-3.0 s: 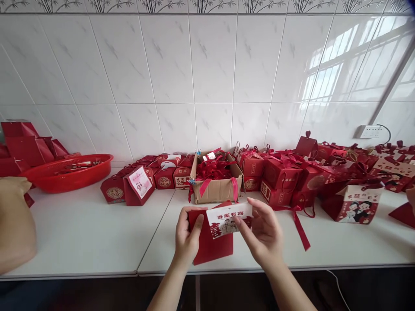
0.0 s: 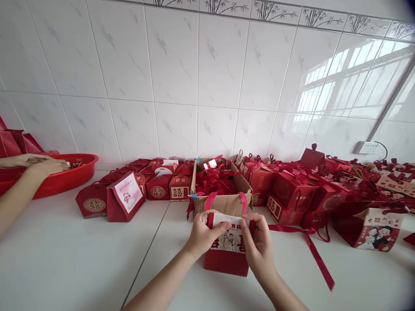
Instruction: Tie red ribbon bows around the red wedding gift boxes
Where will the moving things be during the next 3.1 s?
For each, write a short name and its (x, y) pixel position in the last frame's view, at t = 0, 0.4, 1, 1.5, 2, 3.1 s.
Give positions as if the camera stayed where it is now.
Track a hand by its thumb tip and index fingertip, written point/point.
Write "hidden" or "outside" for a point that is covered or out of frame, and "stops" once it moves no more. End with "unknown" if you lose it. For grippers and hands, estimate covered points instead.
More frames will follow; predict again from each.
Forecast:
left hand: (231, 222)/(225, 223) (230, 227)/(220, 227) stops
right hand: (246, 222)/(245, 222) (203, 171)/(199, 172) (198, 192)/(197, 189) (202, 176)/(199, 177) (203, 191)/(197, 192) (197, 182)/(196, 180)

